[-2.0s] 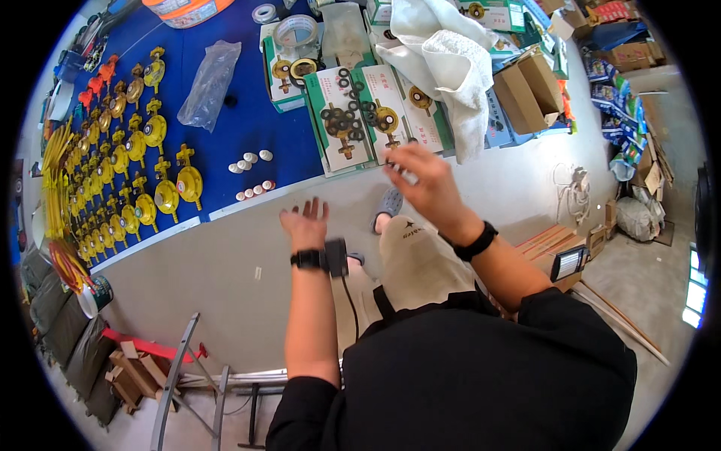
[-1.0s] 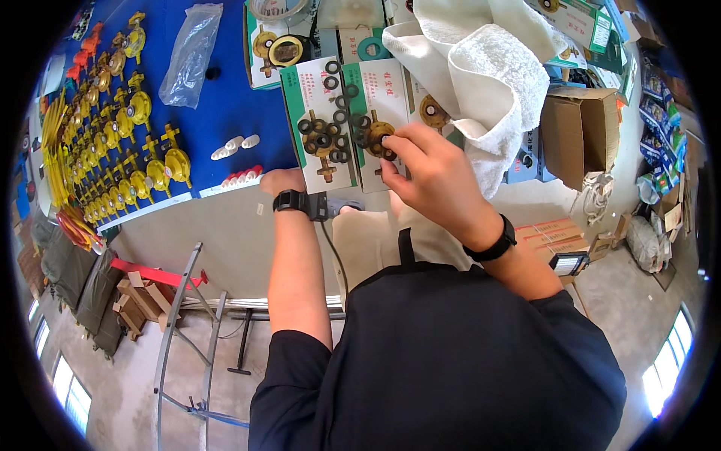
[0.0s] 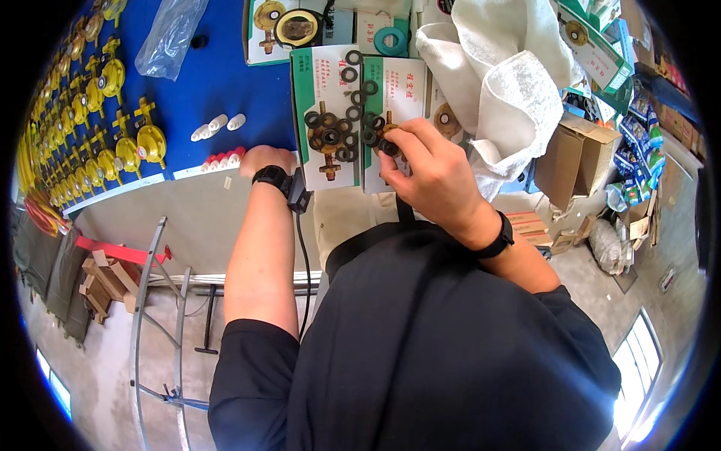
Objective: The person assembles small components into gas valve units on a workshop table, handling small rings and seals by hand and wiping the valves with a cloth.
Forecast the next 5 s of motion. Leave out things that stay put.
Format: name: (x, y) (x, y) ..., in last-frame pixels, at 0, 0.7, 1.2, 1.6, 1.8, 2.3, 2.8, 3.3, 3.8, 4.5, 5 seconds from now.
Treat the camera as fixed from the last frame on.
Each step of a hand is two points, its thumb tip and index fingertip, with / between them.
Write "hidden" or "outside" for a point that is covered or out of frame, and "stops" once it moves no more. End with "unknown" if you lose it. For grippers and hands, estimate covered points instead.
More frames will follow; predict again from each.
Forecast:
stack of black rubber rings: (389, 148) (379, 145) (391, 148) (416, 142) hidden hidden hidden hidden hidden hidden hidden
right hand: (387, 158)/(391, 141) (371, 154)/(380, 137) (389, 156)/(396, 140) (412, 147)/(413, 132) (413, 150)/(409, 136) (413, 152)/(408, 136) (392, 139)/(385, 122) (377, 129)/(374, 113) (388, 138)/(382, 126) (373, 156)/(353, 142) (377, 155)/(358, 142)

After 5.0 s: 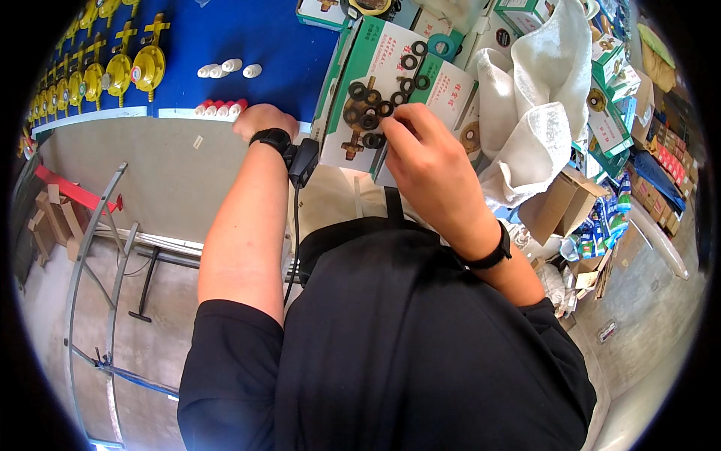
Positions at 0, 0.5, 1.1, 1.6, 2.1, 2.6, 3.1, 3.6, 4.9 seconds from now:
stack of black rubber rings: hidden (411, 135) (454, 154) stops
left hand: (277, 116)/(261, 117) (273, 113)/(262, 115) (273, 121)/(260, 116) (271, 114)/(259, 119) (275, 108)/(259, 116) (271, 102)/(256, 103) (266, 142)/(269, 131) (342, 121)/(358, 97) (347, 126)/(363, 107)
right hand: (400, 148)/(388, 129) (418, 146)/(414, 128) (453, 165)/(454, 144) (451, 158)/(457, 122) (447, 158)/(473, 109) (461, 189)/(491, 155) (390, 186)/(401, 166) (356, 138)/(372, 129) (366, 131)/(378, 123)

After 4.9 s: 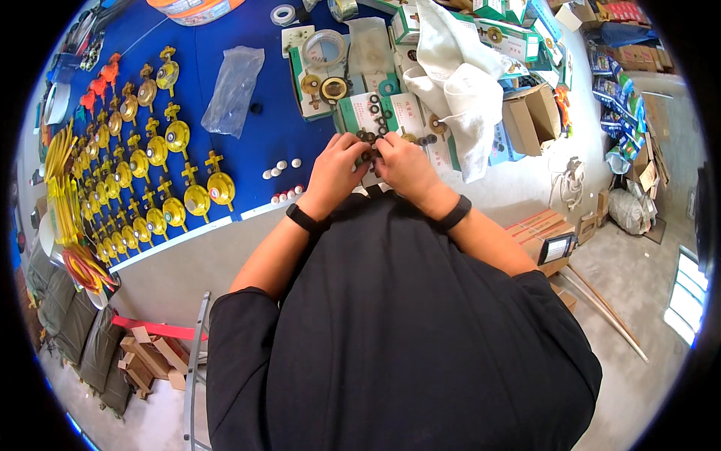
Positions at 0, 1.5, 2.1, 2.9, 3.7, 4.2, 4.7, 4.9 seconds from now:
stack of black rubber rings: (373, 154) (394, 152) (402, 152) (412, 146) (411, 144) hidden hidden hidden
left hand: (367, 164)/(368, 149) (383, 141)/(394, 138) (394, 149)/(402, 142) (344, 133)/(355, 130) (352, 137)/(350, 125) (359, 144)/(360, 131) stops
right hand: (379, 161)/(382, 153) (394, 162)/(396, 144) (401, 161)/(400, 142) (415, 151)/(415, 142) (413, 151)/(415, 140) (376, 157)/(385, 153) (372, 144)/(378, 137) (372, 148)/(379, 138)

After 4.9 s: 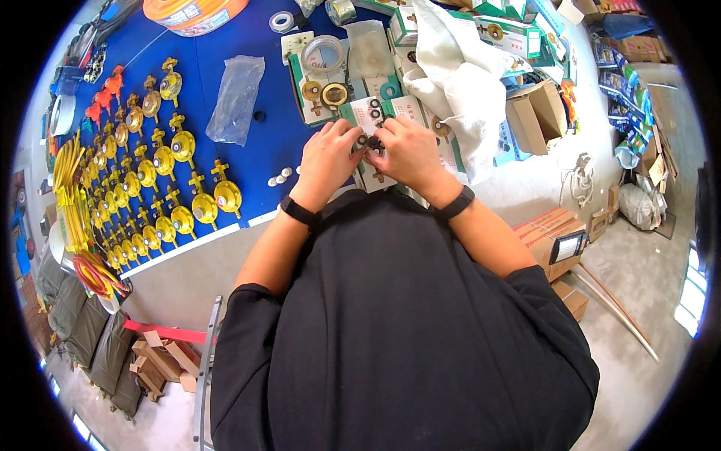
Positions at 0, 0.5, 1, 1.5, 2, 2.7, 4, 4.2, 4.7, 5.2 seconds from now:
stack of black rubber rings: (375, 143) (375, 141) (365, 139) (361, 141) (426, 144) hidden hidden hidden hidden hidden
left hand: (358, 151)/(360, 134) (362, 150)/(362, 135) (355, 152)/(355, 135) (355, 149)/(356, 136) (365, 149)/(364, 138) (383, 154)/(381, 136) (382, 134)/(382, 122) (380, 137)/(381, 126) (376, 144)/(380, 127) (375, 153)/(380, 125)
right hand: (375, 152)/(381, 142) (378, 148)/(383, 141) (368, 145)/(372, 137) (366, 147)/(370, 137) (426, 147)/(431, 140) (407, 158)/(410, 147) (396, 150)/(403, 143) (395, 142)/(403, 134) (385, 139)/(392, 130) (384, 141)/(392, 131)

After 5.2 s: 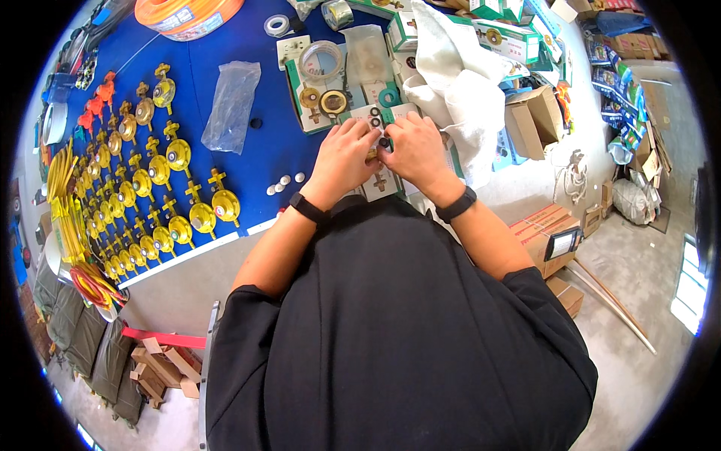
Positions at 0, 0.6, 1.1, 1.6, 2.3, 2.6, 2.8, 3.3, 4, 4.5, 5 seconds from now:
stack of black rubber rings: (384, 142) (385, 140) (378, 145) (375, 145) (371, 146) (373, 148) (374, 152) (385, 156) (394, 160) stops
left hand: (375, 160)/(379, 133) (363, 144)/(362, 126) (367, 141)/(377, 142) (358, 141)/(362, 140) (364, 147)/(371, 142) (367, 152)/(375, 142) (368, 155)/(376, 145) (366, 145)/(379, 143) (336, 143)/(350, 146) stops
right hand: (383, 148)/(391, 138) (383, 146)/(389, 137) (375, 152)/(375, 135) (395, 130)/(398, 112) (377, 155)/(376, 138) (379, 160)/(376, 141) (374, 163)/(372, 142) (384, 164)/(384, 146) (397, 168)/(403, 161) (397, 168)/(404, 162) (394, 165)/(398, 153)

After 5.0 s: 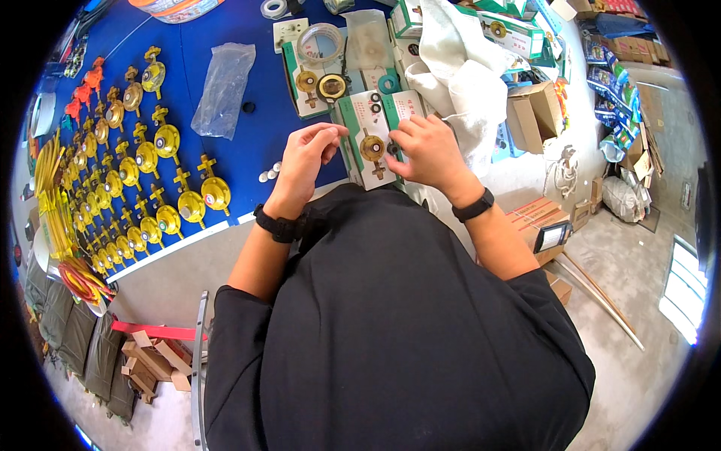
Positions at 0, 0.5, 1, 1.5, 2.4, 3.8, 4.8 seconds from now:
stack of black rubber rings: (393, 148) hidden hidden hidden hidden (409, 146) (409, 146)
pair of black rubber rings: (376, 103) (376, 103) (379, 97) (376, 121) (395, 144) stops
left hand: (335, 131)/(348, 133) (324, 132)/(338, 134) (325, 131)/(340, 134) (323, 132)/(338, 135) (367, 159)/(370, 136) (353, 158)/(348, 137) (255, 89)/(218, 65)
right hand: (394, 153)/(397, 141) (376, 114)/(387, 109) (376, 101)/(388, 95) (376, 126)/(386, 118) (392, 169)/(399, 163) (482, 183)/(482, 182) (457, 250)/(457, 251)

